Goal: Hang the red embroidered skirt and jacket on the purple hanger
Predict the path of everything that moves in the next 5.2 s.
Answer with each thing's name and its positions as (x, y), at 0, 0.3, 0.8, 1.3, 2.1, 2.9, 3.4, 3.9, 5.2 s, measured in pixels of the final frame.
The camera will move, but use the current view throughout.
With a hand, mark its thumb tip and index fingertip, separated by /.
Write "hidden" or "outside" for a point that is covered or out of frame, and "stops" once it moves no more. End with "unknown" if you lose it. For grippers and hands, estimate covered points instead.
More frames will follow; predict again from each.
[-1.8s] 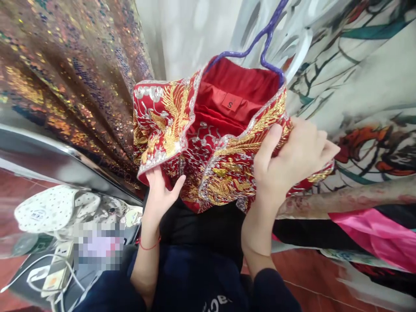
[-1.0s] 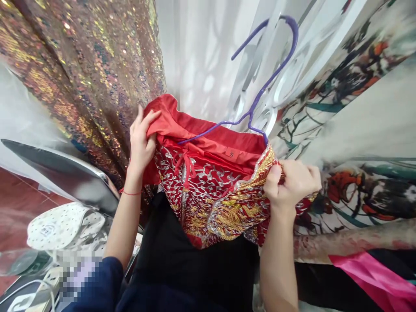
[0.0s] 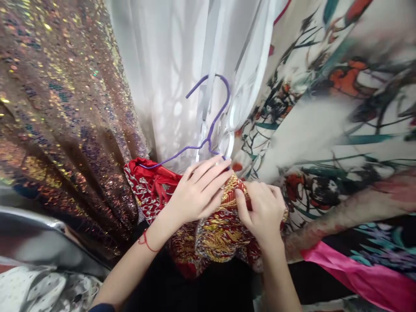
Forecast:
red embroidered jacket: (224, 221) (234, 225) (257, 243) (300, 286) outside outside hidden hidden hidden
purple wire hanger: (208, 141) (208, 139) (207, 142) (206, 143) (204, 154) stops
left hand: (219, 189)/(232, 174) (222, 181)/(237, 166) (235, 176)/(227, 169) (238, 180)/(224, 169) outside unknown
right hand: (237, 189)/(239, 194) (241, 189)/(243, 197) (270, 204)/(267, 206) (358, 277)/(342, 283) outside (275, 304)/(248, 257) (244, 229)/(256, 210) (239, 220)/(251, 201) unknown

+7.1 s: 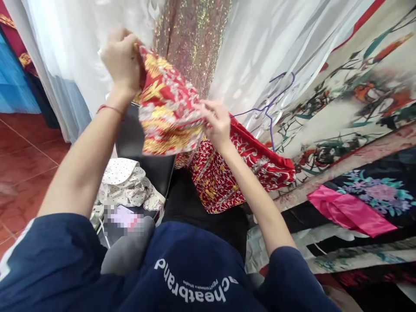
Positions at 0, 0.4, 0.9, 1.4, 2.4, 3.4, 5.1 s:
red embroidered jacket: (169, 108) (150, 133) (150, 135) (158, 139) (156, 128) stops
red embroidered skirt: (237, 169) (237, 169) (237, 169) (247, 169) (243, 164) (257, 162) (252, 167)
left hand: (140, 46)/(139, 46) (109, 127)/(120, 124) (174, 123)/(175, 117) (196, 118)/(186, 123) (235, 124)/(226, 126) (237, 121)/(226, 130) (235, 126)/(227, 131)
right hand: (202, 119)/(190, 109) (169, 163)/(160, 160) (187, 168)/(174, 161) (227, 143)/(232, 129) (258, 139)/(256, 145) (245, 143)/(235, 155) unknown

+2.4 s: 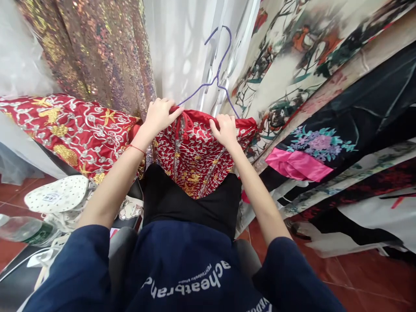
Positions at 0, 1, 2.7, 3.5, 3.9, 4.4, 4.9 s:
red embroidered skirt: (198, 152) (202, 150) (204, 154) (204, 155) (200, 157) (199, 157) (209, 154)
left hand: (181, 109)/(175, 113) (180, 106)/(174, 118) (181, 111)/(176, 118) (177, 129)/(177, 116) (168, 130)/(177, 115) (181, 129)/(177, 118) (188, 112)/(175, 123)
right hand: (210, 120)/(212, 125) (188, 130)/(186, 145) unknown

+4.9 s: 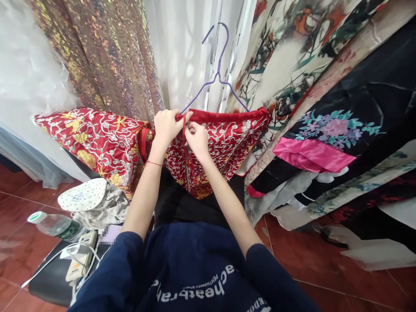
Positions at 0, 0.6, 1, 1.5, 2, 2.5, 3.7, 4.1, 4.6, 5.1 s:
red embroidered skirt: (211, 149) (212, 150) (213, 150) (212, 149) (213, 149) (212, 147) (214, 146) (210, 145) (208, 152) (205, 156)
left hand: (191, 112)/(179, 124) (190, 114)/(181, 125) (193, 118)/(179, 126) (190, 112)/(181, 124) (190, 112)/(182, 122) (195, 126)/(181, 128) (197, 117)/(178, 128) (191, 121)/(178, 126) (175, 119)/(165, 107) (165, 104)/(160, 101)
right hand: (184, 127)/(185, 133) (185, 135)/(190, 143) (183, 134)/(186, 143) (185, 140)/(190, 147) (185, 144)/(189, 151) (178, 140)/(180, 147) unknown

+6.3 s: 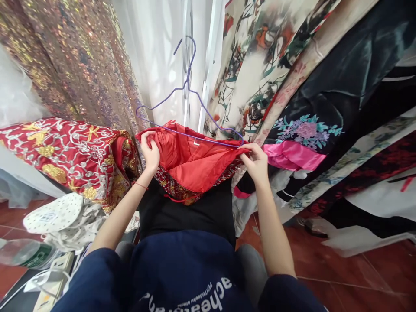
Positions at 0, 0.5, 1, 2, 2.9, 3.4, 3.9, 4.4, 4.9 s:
red embroidered skirt: (194, 165) (192, 180) (188, 182) (179, 187) (144, 119) (56, 132) (55, 174) (54, 180) (44, 154)
left hand: (152, 141)/(154, 134) (149, 171)/(163, 166) (143, 169)/(152, 174) (163, 171)/(165, 170) (80, 70)/(71, 48) outside outside outside outside
right hand: (239, 152)/(239, 151) (235, 180)/(240, 181) (234, 169)/(247, 174) (202, 194)/(216, 204) unknown

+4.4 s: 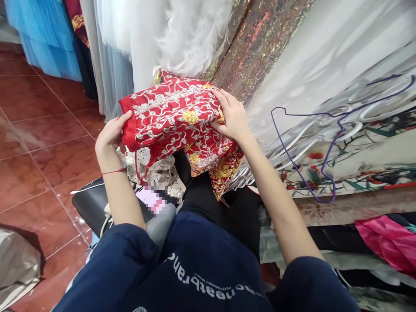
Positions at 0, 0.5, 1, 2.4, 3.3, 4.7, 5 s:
red embroidered skirt: (182, 126) (199, 104) hidden (257, 194) (255, 183) (287, 190) (287, 189)
left hand: (132, 110)/(135, 118) (143, 121)/(142, 113) unknown

